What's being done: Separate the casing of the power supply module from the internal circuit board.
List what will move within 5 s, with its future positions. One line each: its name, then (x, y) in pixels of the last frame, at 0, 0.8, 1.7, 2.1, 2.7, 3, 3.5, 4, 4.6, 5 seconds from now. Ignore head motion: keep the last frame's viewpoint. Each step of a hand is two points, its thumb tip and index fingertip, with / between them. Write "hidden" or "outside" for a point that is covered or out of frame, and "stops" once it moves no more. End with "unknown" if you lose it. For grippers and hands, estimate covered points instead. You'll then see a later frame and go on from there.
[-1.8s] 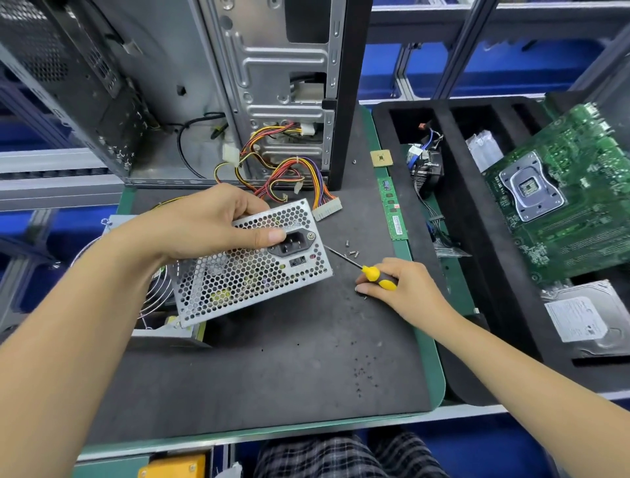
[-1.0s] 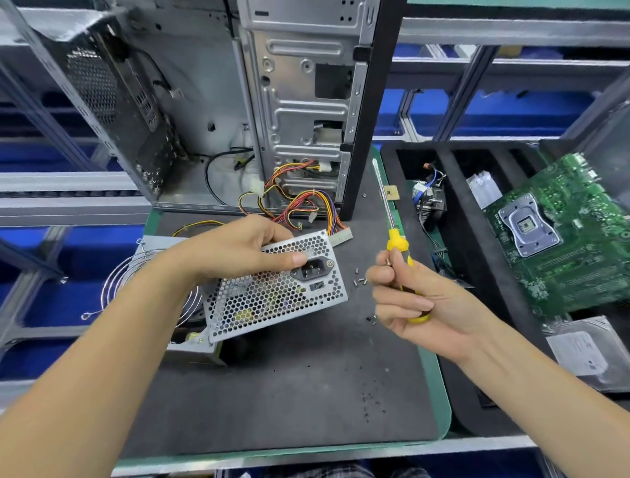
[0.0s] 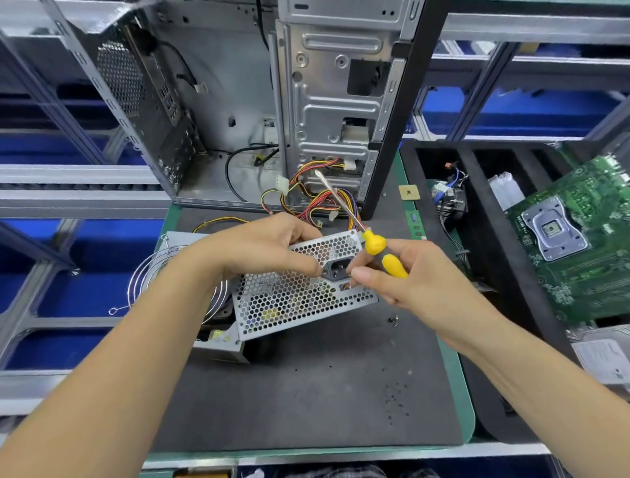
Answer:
yellow-handled screwdriver: (371, 239) (334, 240) (364, 235) (376, 241) (388, 261) (385, 260) (377, 260) (364, 289) (388, 309) (384, 316)
perforated power supply base with circuit board: (300, 290) (291, 289) (302, 288) (302, 287) (302, 285) (302, 286) (302, 287) (304, 292) (310, 299) (309, 299)
small silver screw: hidden hidden (325, 273) (328, 272) (318, 264) (317, 264) (314, 265) (314, 274) (324, 289) (321, 290)
right hand: (351, 272)/(352, 275) (319, 265)/(315, 260) (349, 254)/(347, 253) (373, 258)/(385, 242) (384, 261)/(387, 258) (383, 261)/(385, 260) (363, 256)/(385, 259) (393, 300)/(385, 263) (413, 310)/(422, 294) (389, 327)/(414, 305)

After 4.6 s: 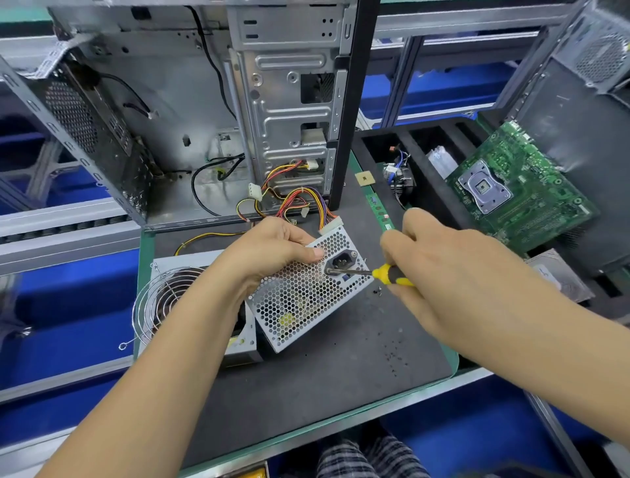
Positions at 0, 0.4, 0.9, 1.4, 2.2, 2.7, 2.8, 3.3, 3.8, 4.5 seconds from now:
yellow-handled screwdriver: (382, 274) (381, 280) (396, 291) (414, 292) (358, 243) (348, 222) (350, 224) (353, 233) (453, 231) (436, 219)
perforated power supply base with circuit board: (308, 288) (308, 287) (309, 291) (303, 289) (288, 287) (286, 277) (287, 279) (287, 285) (310, 296) (301, 292)
left hand: (320, 257)/(320, 260) (320, 257)/(320, 259) (335, 270)/(323, 264) (330, 262)/(323, 259) (333, 264)/(320, 262) (377, 293)/(378, 289) (368, 282)/(366, 279) (399, 276)/(413, 261) (370, 299)/(337, 287) (387, 295)/(356, 294)
right hand: (399, 271)/(406, 255) (384, 289)/(402, 264) (391, 272)/(424, 296) (409, 295)/(428, 305) (344, 251)/(356, 264) (340, 252)/(348, 247) (341, 253)/(350, 241) (349, 260)/(355, 251) (437, 238)/(457, 258) (433, 229)/(447, 229)

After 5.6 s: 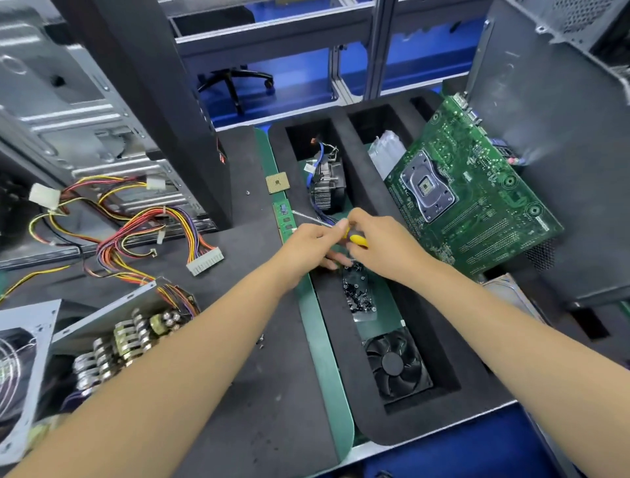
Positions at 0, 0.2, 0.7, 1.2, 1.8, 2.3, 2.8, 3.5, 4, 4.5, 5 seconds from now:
yellow-handled screwdriver: (345, 235) (334, 233) (321, 234) (321, 234) (289, 237) (197, 281) (153, 278) (189, 280) (187, 291) (188, 304) (176, 352)
small silver screw: hidden hidden hidden hidden (324, 269) (229, 289) (176, 266) (74, 268) (92, 283) (109, 291) (110, 322)
left hand: (347, 221)/(355, 246) (336, 228)/(346, 236) (322, 226)/(335, 240) (323, 224)/(336, 241) (290, 223)/(309, 246) (225, 260)/(232, 285) (181, 262)/(176, 278) (67, 270)/(72, 268) (93, 285)/(99, 278) (100, 295)/(117, 286) (98, 327)/(123, 316)
right hand: (349, 243)/(351, 231) (345, 241)/(350, 228) (370, 276)/(360, 276) (364, 282)/(363, 286) (322, 272)/(322, 254) (229, 286)/(240, 248) (159, 288)/(199, 240) (192, 292)/(195, 290) (185, 304)/(193, 286) (186, 322)/(207, 302) (170, 344)/(199, 377)

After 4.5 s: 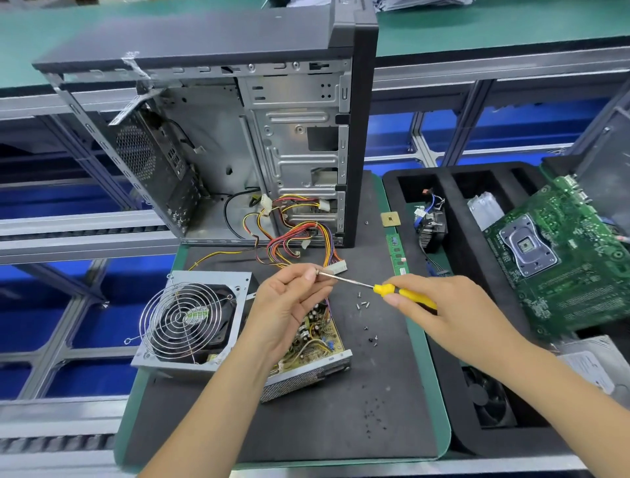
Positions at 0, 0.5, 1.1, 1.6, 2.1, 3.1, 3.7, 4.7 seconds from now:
yellow-handled screwdriver: (383, 290) (360, 321) (436, 274) (377, 218) (392, 231) (521, 278) (491, 269) (390, 288)
small silver screw: (318, 272) (303, 294) hidden hidden hidden hidden hidden hidden
small silver screw: (367, 223) (367, 223) (367, 223) hidden hidden hidden hidden (323, 267)
left hand: (313, 273)/(322, 270) (299, 294)/(309, 292) (347, 269)/(348, 266) (349, 276)/(351, 271) (363, 286)/(369, 286) (447, 320)/(445, 317) (450, 281)/(461, 288) (311, 272)/(320, 270)
right hand: (393, 299)/(386, 293) (365, 313)/(367, 344) (419, 281)/(437, 298) (366, 223)/(371, 225) (372, 237)/(374, 245) (482, 282)/(473, 287) (453, 270)/(444, 272) (384, 300)/(377, 290)

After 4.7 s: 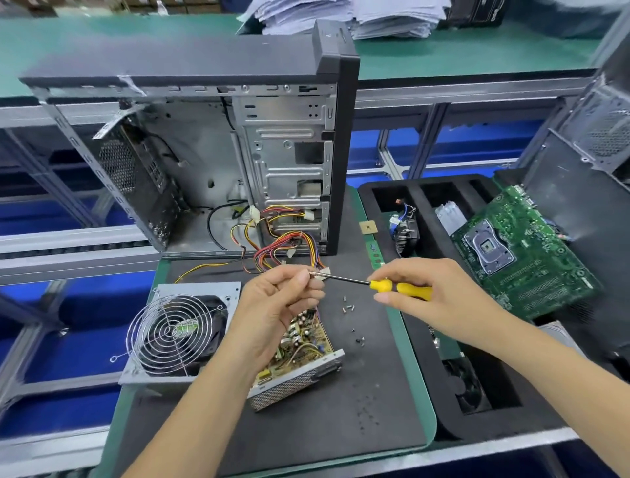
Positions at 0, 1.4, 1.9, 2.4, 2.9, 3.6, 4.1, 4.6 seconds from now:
yellow-handled screwdriver: (380, 285) (399, 285) (403, 296) (406, 311) (420, 356) (375, 352) (358, 352) (352, 353)
perforated power supply base with circuit board: (293, 350) (293, 350) (293, 350) (285, 346) (283, 335) (280, 340) stops
small silver screw: (312, 273) (324, 276) (327, 279) (336, 289) (351, 329) (312, 329) (297, 329) (295, 330)
left hand: (307, 275)/(316, 273) (318, 283)/(324, 270) (328, 286)/(329, 241) (317, 357)/(312, 332) (309, 381)/(298, 389) (294, 334)/(304, 329) stops
right hand: (376, 297)/(369, 288) (399, 298)/(383, 281) (408, 300)/(385, 296) (411, 319)/(392, 311) (419, 363)/(407, 355) (369, 360)/(368, 355) (353, 360)/(358, 352) (341, 359)/(351, 352)

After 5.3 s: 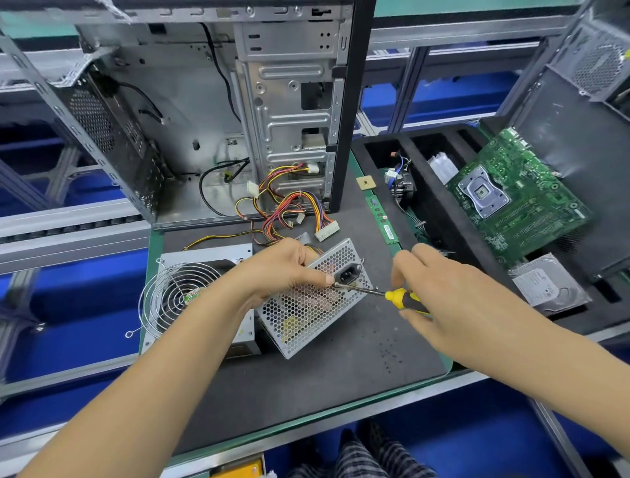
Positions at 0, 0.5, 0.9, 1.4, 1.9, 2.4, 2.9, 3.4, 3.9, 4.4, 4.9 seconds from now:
yellow-handled screwdriver: (395, 297) (408, 307) (411, 307) (412, 306) (411, 310) (411, 310) (411, 313) (411, 317) (412, 321) (413, 317) (410, 312)
perforated power supply base with circuit board: (313, 299) (321, 303) stops
small silver screw: (337, 285) (346, 290) (350, 292) (349, 291) (350, 292) (349, 292) (350, 293) (350, 291) (353, 295) (354, 296) (352, 291)
left hand: (330, 283)/(329, 287) (340, 284)/(337, 292) (341, 277)/(341, 298) (342, 275)/(335, 296) (344, 279)/(333, 297) (344, 282)/(335, 295) (345, 282)/(339, 296) (347, 284)/(343, 297) (356, 283)/(346, 294) (356, 283)/(345, 294) (356, 276)/(337, 292)
right hand: (390, 302)/(397, 285) (393, 305)/(417, 308) (411, 298)/(429, 311) (409, 313)/(428, 316) (411, 324)/(423, 315) (412, 326)/(429, 309) (410, 326)/(423, 308) (407, 336)/(424, 319) (405, 338)/(423, 323) (408, 319)/(422, 330) (412, 301)/(438, 323)

